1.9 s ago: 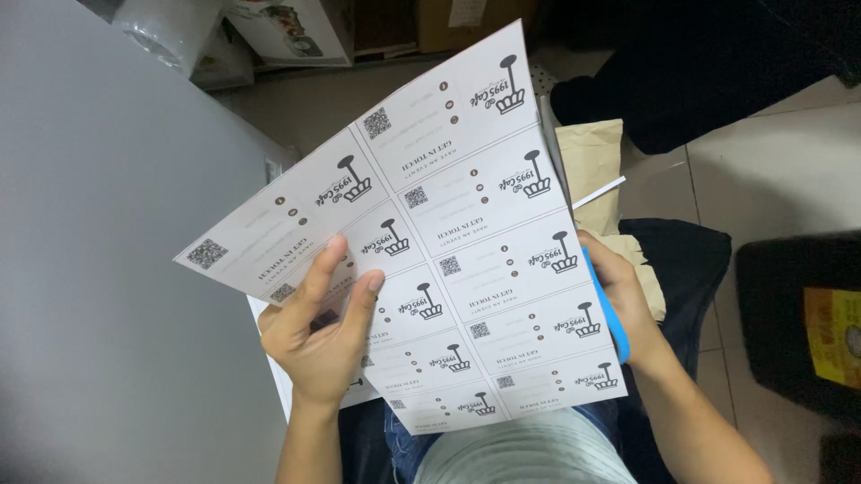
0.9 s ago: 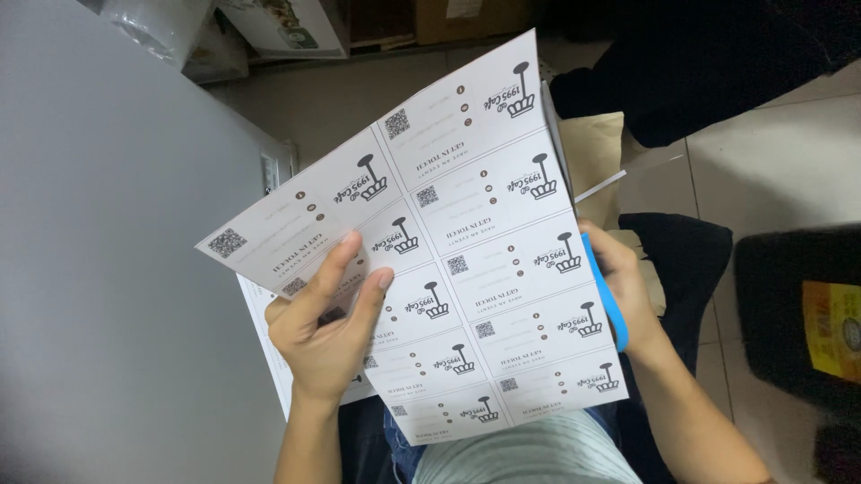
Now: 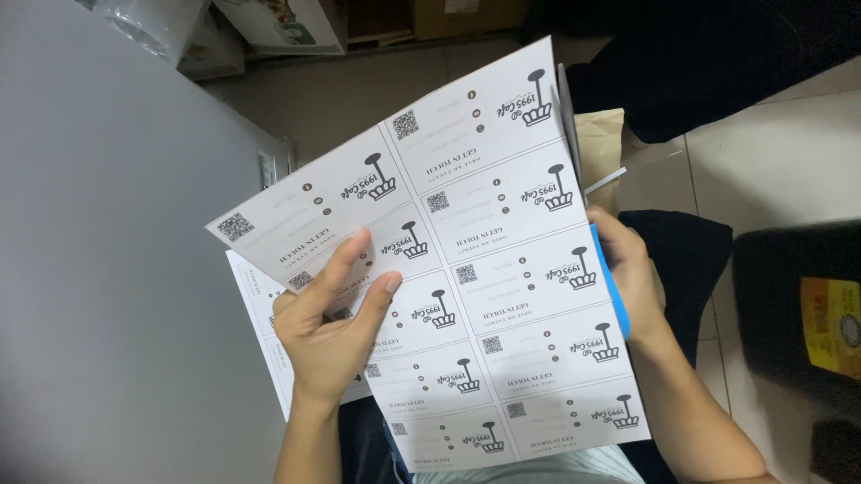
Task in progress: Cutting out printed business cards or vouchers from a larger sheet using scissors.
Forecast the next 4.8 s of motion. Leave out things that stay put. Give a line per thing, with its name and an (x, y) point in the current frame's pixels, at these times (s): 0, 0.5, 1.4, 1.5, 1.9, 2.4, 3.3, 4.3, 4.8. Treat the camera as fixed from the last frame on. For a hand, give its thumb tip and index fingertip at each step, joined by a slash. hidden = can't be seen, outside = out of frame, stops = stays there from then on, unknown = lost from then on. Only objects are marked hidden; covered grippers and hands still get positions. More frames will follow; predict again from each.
trimmed business card sheet: (448, 273) (450, 273) (450, 277) (450, 277) (452, 280) (453, 278) (455, 272) (468, 292) (460, 276)
blue-handled scissors: (589, 218) (590, 217) (589, 203) (589, 203) (589, 187) (590, 183) (635, 225) (677, 290) (691, 325)
left hand: (391, 280)/(356, 239) (394, 282)/(359, 241) (394, 286)/(360, 242) (395, 285)/(361, 242) (394, 291)/(362, 249) (396, 286)/(364, 244) (403, 282)/(366, 237) (291, 306)/(330, 282) (431, 370)/(397, 335)
right hand: (562, 266)/(557, 240) (561, 260)/(556, 239) (559, 253)/(551, 219) (562, 245)/(551, 220) (562, 238)/(559, 218) (561, 230)/(552, 211) (599, 276)/(609, 272) (620, 367)/(615, 305) (673, 390)/(653, 324)

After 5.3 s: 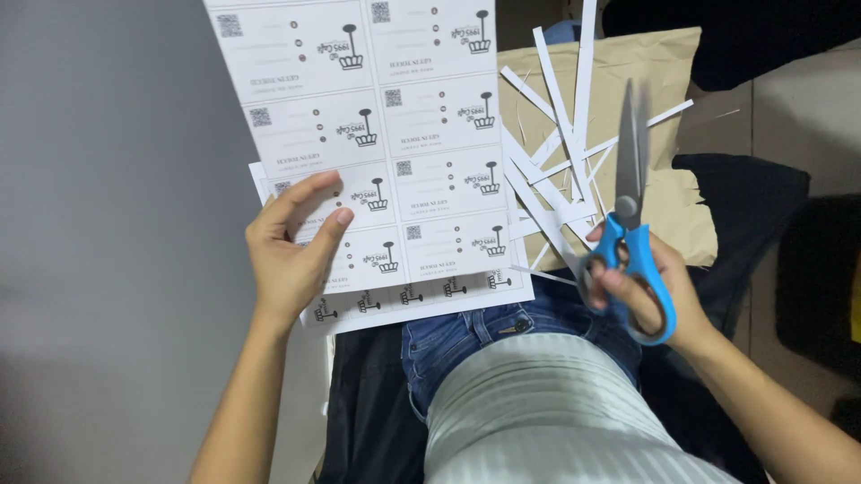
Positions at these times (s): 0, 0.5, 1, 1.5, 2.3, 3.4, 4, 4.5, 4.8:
trimmed business card sheet: (379, 128) (420, 214) (418, 218) (444, 192) hidden (430, 300) stops
business card sheet with white margins: (397, 298) (397, 298) (237, 321) (108, 269) (344, 192) (284, 176) (345, 185) (348, 177) (347, 178)
blue-handled scissors: (627, 212) (599, 132) (551, 134) (547, 158) (555, 209) (514, 283) (511, 326) stops
left hand: (353, 212)/(333, 175) (367, 284)/(270, 204) (155, 345)/(135, 334) outside (228, 193)/(222, 172) (176, 224)/(155, 190) (230, 222)/(210, 179) (228, 213)/(207, 171) (227, 216)/(203, 172)
right hand: (599, 270)/(586, 238) (564, 216)/(558, 156) (520, 208)/(513, 140) (514, 211)/(515, 172) (529, 270)/(521, 226) (493, 318)/(499, 282) (498, 374)/(491, 335) stops

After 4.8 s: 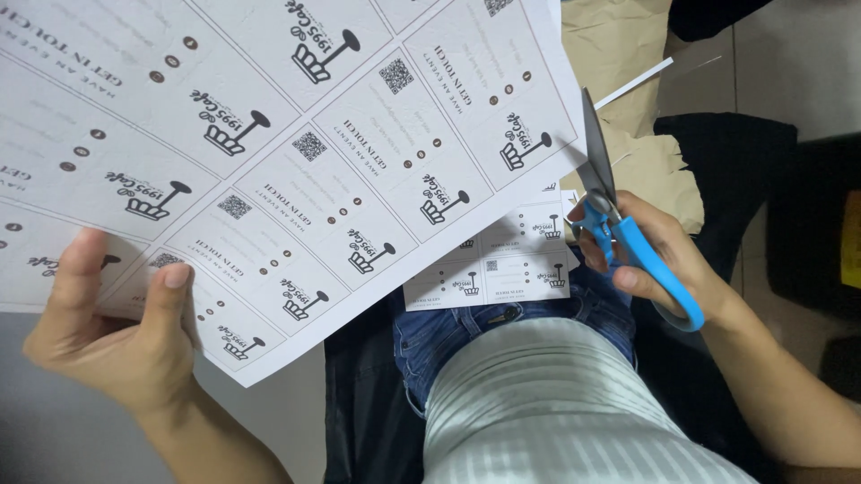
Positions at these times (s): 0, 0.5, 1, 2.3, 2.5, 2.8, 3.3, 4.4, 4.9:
business card sheet with white margins: (264, 152) (265, 166) (260, 165) (254, 166) (254, 167) (257, 165) (256, 154) (283, 166) (279, 163)
blue-handled scissors: (604, 204) (603, 214) (600, 213) (594, 213) (592, 212) (593, 210) (593, 202) (600, 188) (597, 183)
left hand: (177, 264)/(94, 238) (179, 276)/(101, 259) (168, 276)/(91, 257) (164, 278)/(87, 255) (167, 278)/(88, 258) (167, 276)/(90, 257) (167, 269)/(86, 246) (191, 277)/(112, 257) (190, 279)/(111, 259)
right hand: (616, 283)/(578, 221) (608, 286)/(577, 231) (602, 285)/(578, 234) (589, 285)/(577, 244) (590, 284)/(579, 244) (590, 284)/(578, 238) (588, 274)/(577, 231) (592, 253)/(572, 212) (582, 249)/(571, 208)

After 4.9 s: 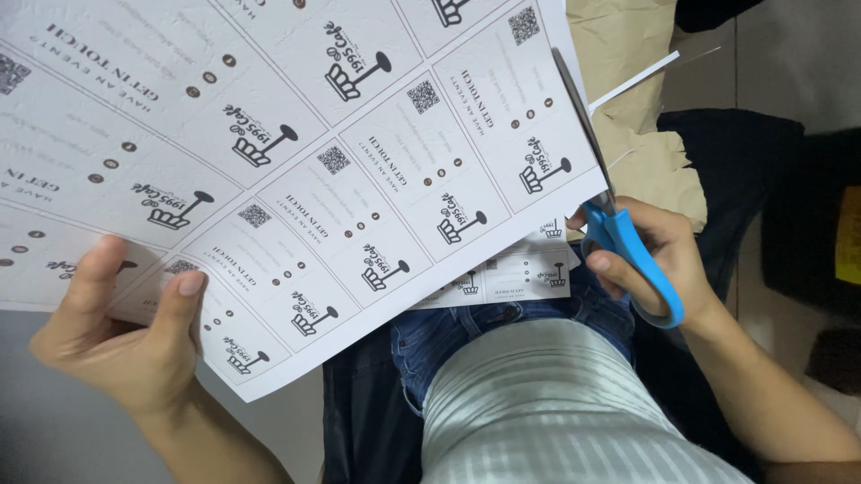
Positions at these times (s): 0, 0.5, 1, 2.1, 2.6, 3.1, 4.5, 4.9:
business card sheet with white margins: (288, 163) (307, 167) (314, 169) (314, 177) (314, 178) (322, 184) (328, 194) (329, 192)
blue-handled scissors: (605, 199) (614, 186) (612, 172) (604, 143) (604, 143) (600, 137) (578, 119) (574, 107)
left hand: (190, 273)/(113, 247) (206, 277)/(136, 252) (211, 283)/(138, 256) (216, 289)/(149, 259) (214, 292)/(146, 266) (219, 296)/(156, 270) (238, 296)/(190, 267) (240, 298)/(192, 269)
right hand: (587, 264)/(577, 223) (595, 249)/(575, 201) (591, 236)/(573, 200) (579, 216)/(574, 197) (579, 209)/(573, 196) (575, 204)/(564, 180) (553, 196)/(541, 169) (543, 186)/(536, 152)

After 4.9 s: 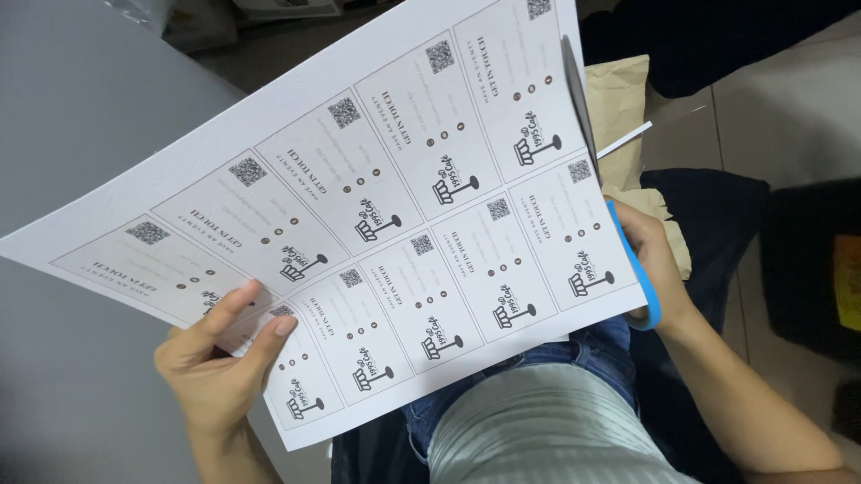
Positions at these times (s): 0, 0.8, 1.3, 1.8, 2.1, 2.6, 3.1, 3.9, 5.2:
business card sheet with white margins: (379, 242) (372, 261) (370, 259) (372, 260) (375, 257) (372, 256) (378, 260) (384, 259) outside
blue-handled scissors: (605, 198) (598, 186) (601, 187) (600, 187) (602, 185) (595, 183) (592, 176) (588, 163) outside
left hand: (282, 324)/(250, 290) (276, 336)/(238, 295) (269, 337)/(233, 298) (273, 339)/(236, 301) (276, 337)/(240, 302) (277, 337)/(240, 298) (281, 339)/(249, 302) (288, 338)/(262, 303) (388, 328)/(356, 311)
right hand: (573, 262)/(569, 231) (570, 241)/(562, 220) (572, 228)/(562, 220) (574, 231)/(560, 219) (577, 233)/(563, 222) (570, 233)/(554, 207) (566, 221)/(549, 206) (557, 212)/(545, 190) outside

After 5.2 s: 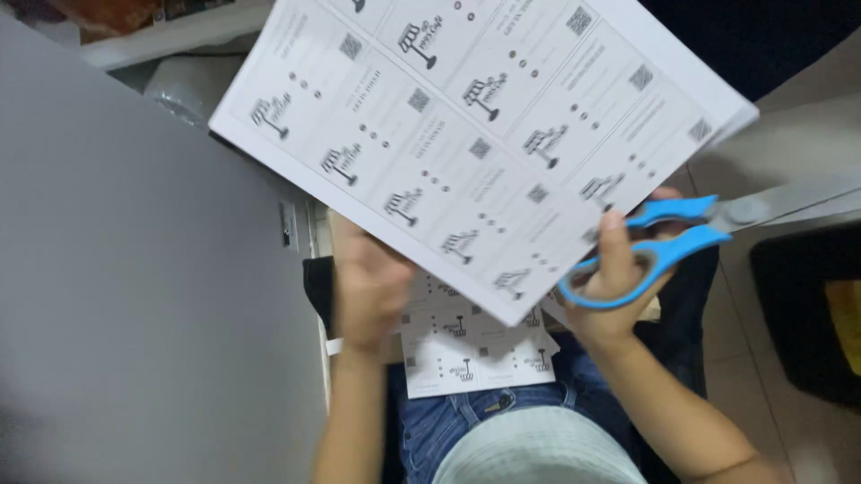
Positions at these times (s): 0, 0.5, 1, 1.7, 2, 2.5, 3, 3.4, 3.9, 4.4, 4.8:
business card sheet with white margins: (464, 108) (287, 95) (308, 120) (324, 129) (321, 127) (322, 132) (318, 124) (316, 126) (319, 126) (324, 123) (329, 131)
blue-handled scissors: (727, 215) (528, 293) (517, 269) (551, 265) (541, 249) stops
left hand: (374, 241)/(362, 242) (281, 219)/(220, 185) (306, 236)/(262, 210) (313, 237)/(273, 212) (313, 238)/(272, 214) (311, 240)/(272, 216) (308, 236)/(271, 211) (307, 234)/(270, 211) (308, 237)/(271, 211) (314, 234)/(276, 210) (316, 242)/(281, 218)
right hand: (609, 226)/(652, 199) (525, 343)/(509, 313) (530, 320)/(497, 289) (573, 317)/(529, 289) (560, 303)/(522, 272) (556, 307)/(522, 266) (551, 306)/(520, 259) (549, 305)/(519, 258) (548, 304)/(518, 256) (546, 301)/(521, 256) (548, 303)/(527, 266)

